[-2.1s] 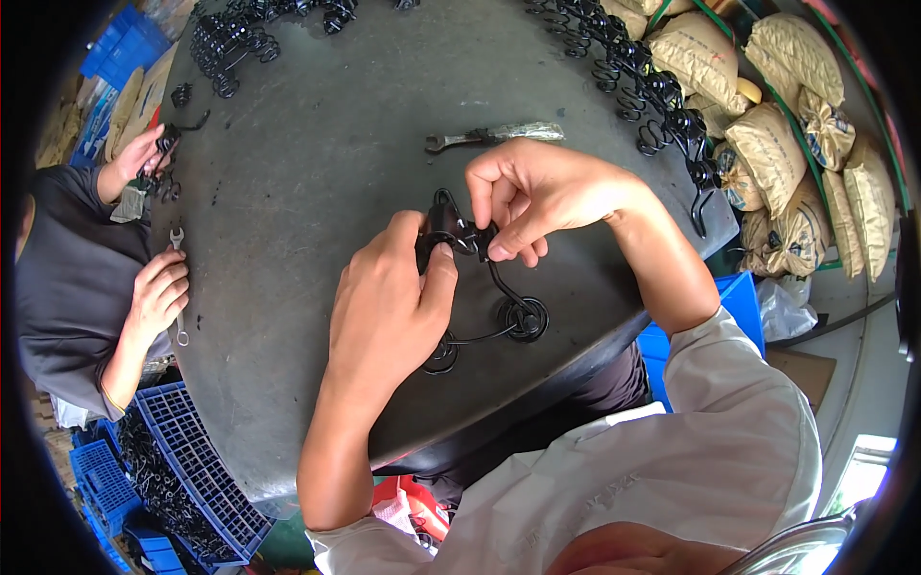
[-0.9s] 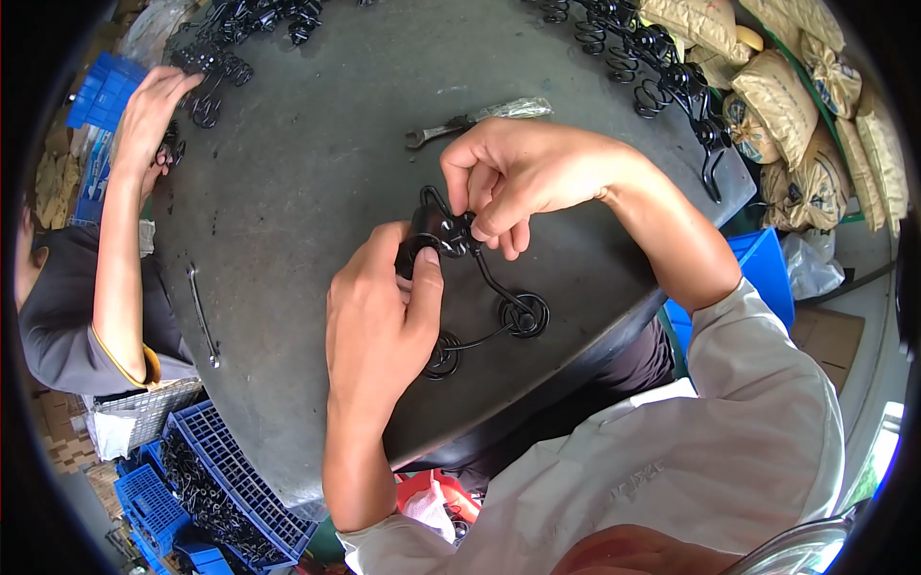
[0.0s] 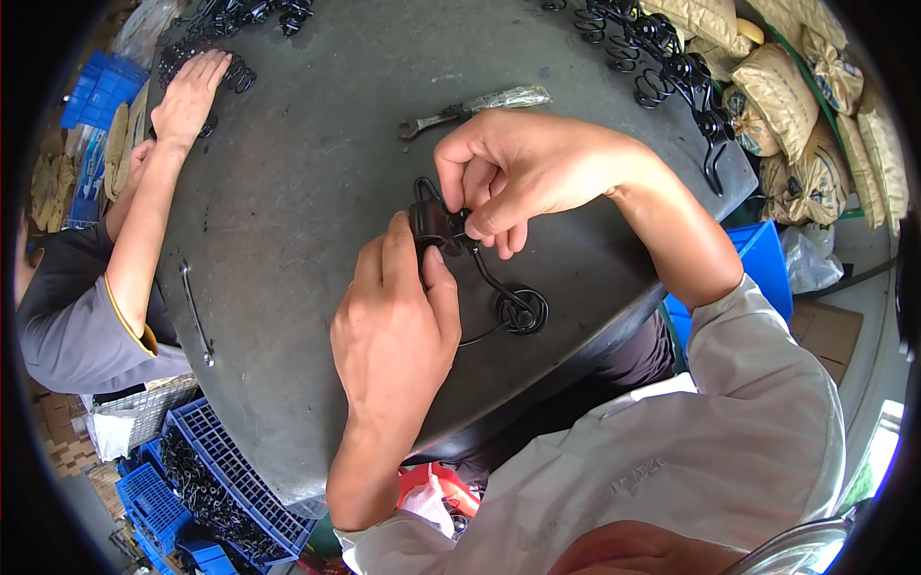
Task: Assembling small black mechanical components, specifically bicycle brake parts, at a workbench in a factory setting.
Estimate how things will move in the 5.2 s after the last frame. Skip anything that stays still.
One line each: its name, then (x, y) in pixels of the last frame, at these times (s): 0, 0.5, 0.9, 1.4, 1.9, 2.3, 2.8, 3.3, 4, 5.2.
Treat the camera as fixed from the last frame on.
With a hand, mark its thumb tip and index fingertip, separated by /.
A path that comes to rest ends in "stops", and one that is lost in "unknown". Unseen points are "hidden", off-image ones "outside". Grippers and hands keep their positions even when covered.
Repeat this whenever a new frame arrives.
left hand: (430, 253)/(402, 215) (425, 255)/(399, 220) (424, 252)/(398, 200) (428, 240)/(413, 201) (438, 242)/(405, 211) (442, 245)/(407, 209) (440, 245)/(409, 209) (444, 249)/(410, 210) (458, 253)/(405, 194) (457, 259)/(409, 207)
right hand: (478, 230)/(472, 218) (470, 231)/(471, 224) (464, 232)/(468, 221) (462, 232)/(467, 222) (479, 244)/(471, 219) (469, 240)/(469, 219) (470, 240)/(469, 221) (477, 244)/(470, 219) (472, 243)/(467, 220) (489, 246)/(461, 219)

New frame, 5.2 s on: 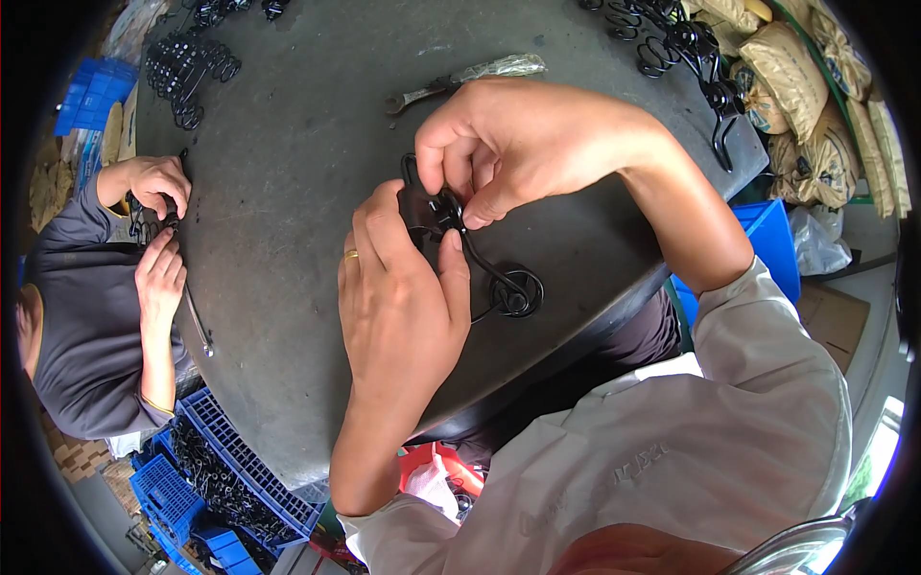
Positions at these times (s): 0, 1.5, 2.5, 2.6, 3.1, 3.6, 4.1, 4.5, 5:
black wire spring frame with clamp: (469, 250) (468, 260) (449, 241) (468, 257) (465, 250) (463, 252) (432, 248) (440, 252) (418, 258)
black clamp washer: hidden (448, 195) (463, 166) (453, 217) (455, 224) (452, 222) (414, 214) (413, 217) (419, 220)
left hand: (448, 238)/(396, 185) (449, 244)/(393, 181) (448, 247)/(391, 190) (450, 247)/(392, 188) (443, 247)/(391, 190) (440, 240)/(392, 188) (421, 230)/(359, 186) (422, 229)/(381, 178) (351, 270)/(350, 196)
right hand: (481, 223)/(451, 196) (457, 207)/(448, 200) (493, 166)/(474, 146) (479, 215)/(460, 196) (481, 226)/(465, 204) (477, 221)/(458, 208) (437, 205)/(424, 198) stops

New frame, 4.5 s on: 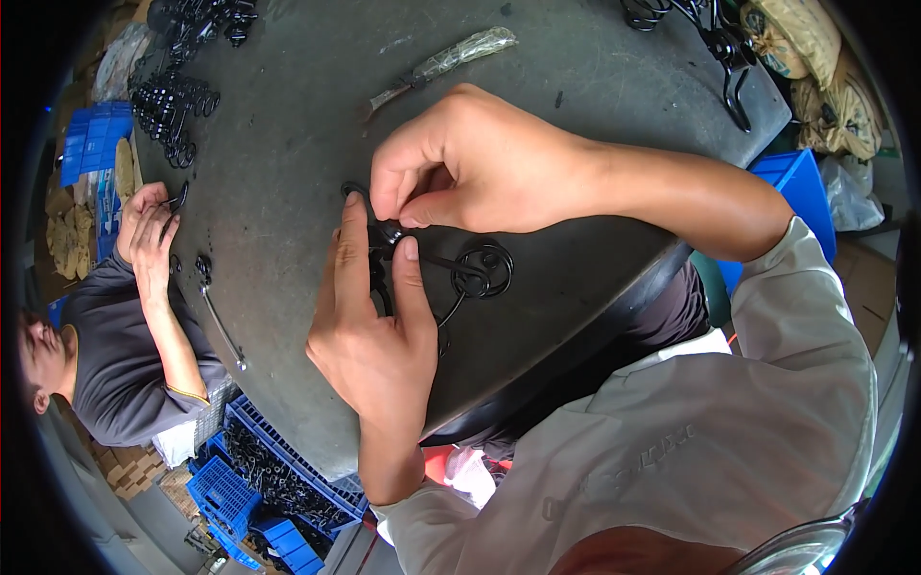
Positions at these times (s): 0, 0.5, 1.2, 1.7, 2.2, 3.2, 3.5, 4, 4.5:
black wire spring frame with clamp: (423, 262) (406, 268) (412, 262) (412, 259) (409, 260) (418, 257) (419, 261) (421, 251) (411, 254)
left hand: (403, 241)/(353, 198) (344, 288)/(331, 217) (366, 267)/(361, 250) (356, 247)/(366, 257) (375, 278)/(383, 275) (378, 263)/(389, 277) (373, 249)/(393, 274) (363, 239)/(384, 280) (399, 234)/(350, 238)
right hand: (416, 214)/(397, 215) (419, 218)/(403, 213) (425, 208)/(410, 202) (425, 208)/(412, 200) unknown

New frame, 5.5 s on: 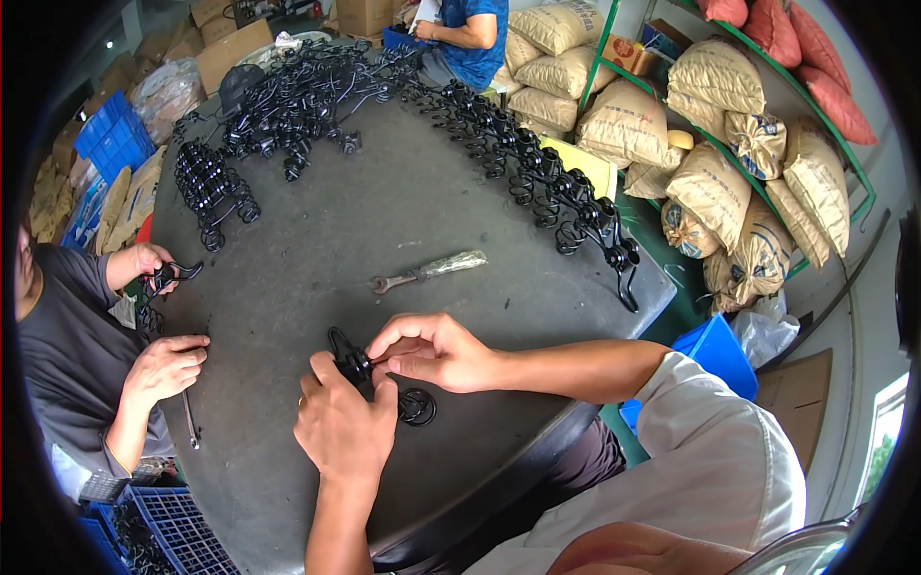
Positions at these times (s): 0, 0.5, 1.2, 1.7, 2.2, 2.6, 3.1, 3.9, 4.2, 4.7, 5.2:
black wire spring frame with clamp: (374, 384) (375, 384) (365, 389) (350, 392) (344, 390) (365, 383) (381, 383) stops
left hand: (376, 375)/(326, 365) (379, 373)/(329, 365) (363, 374)/(324, 364) (329, 359)/(306, 353) (328, 361)/(307, 355) (366, 368)/(328, 355) (381, 372)/(339, 358) (345, 379)/(343, 353) (344, 379)/(343, 343) stops
right hand: (391, 366)/(372, 355) (390, 365)/(374, 359) (443, 274)/(445, 270) (429, 432)/(416, 425) (421, 422)/(414, 415) (403, 356)/(394, 348) (389, 359)/(384, 349) (395, 358)/(385, 348) stops

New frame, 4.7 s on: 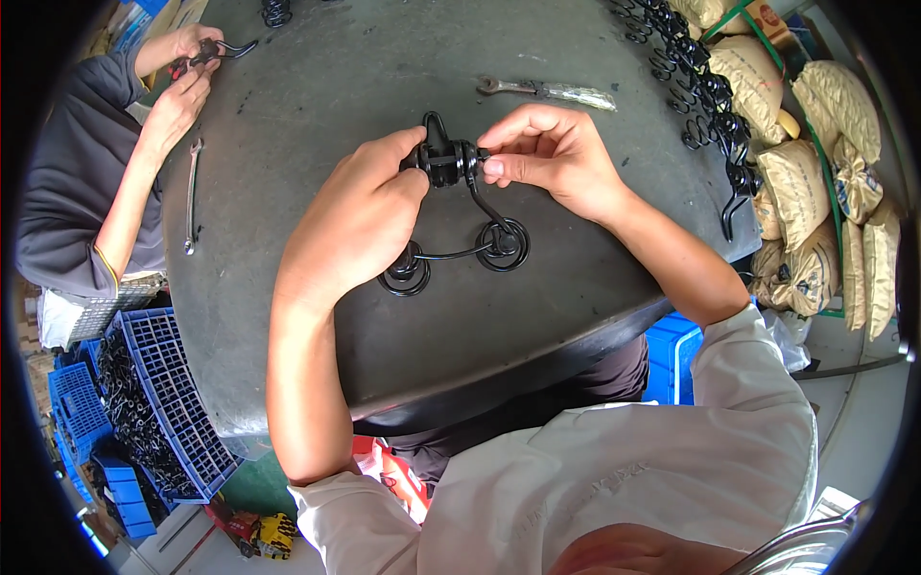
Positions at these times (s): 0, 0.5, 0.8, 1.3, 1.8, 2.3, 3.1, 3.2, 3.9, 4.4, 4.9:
black wire spring frame with clamp: (449, 201) (450, 202) (452, 200) (451, 200) (449, 201) (476, 188) (479, 187) (487, 180) (483, 187) (487, 179) (482, 179)
left hand: (412, 176)/(421, 138) (419, 176)/(424, 142) (438, 147)/(435, 147) (443, 138)/(440, 141) (438, 157)/(436, 136) (463, 147)/(452, 126) (465, 153)/(451, 125) (470, 141)/(455, 115) (468, 147)/(456, 120) (460, 135)/(443, 138) (433, 128)/(444, 143)
right hand: (491, 166)/(483, 147) (490, 166)/(484, 146) (490, 168)/(483, 148) (487, 169)/(482, 152) (478, 163)/(486, 174) (497, 136)/(510, 160) (493, 131)/(510, 170) (507, 115)/(517, 159) (503, 157)/(493, 142) (505, 144)/(500, 129) (503, 140)/(501, 130)

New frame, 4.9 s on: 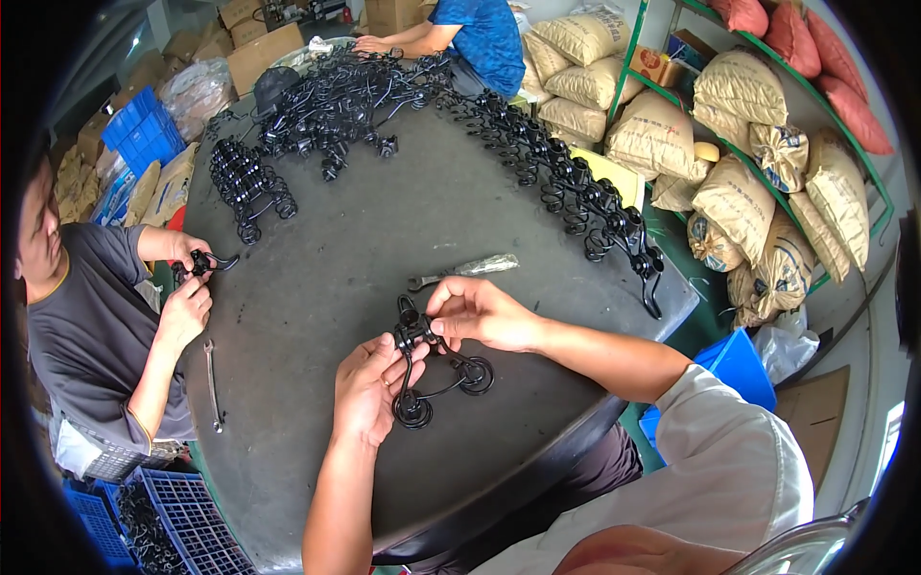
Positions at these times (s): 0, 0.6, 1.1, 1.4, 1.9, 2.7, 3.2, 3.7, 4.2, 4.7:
right hand: (434, 326)/(432, 318) (430, 326)/(434, 323) (447, 314)/(445, 312) (448, 317)/(445, 314) (441, 324)/(438, 318) (445, 319)/(439, 315) (456, 343)/(456, 324) (462, 330)/(445, 314) (456, 326)/(436, 304) (447, 325)/(438, 313)

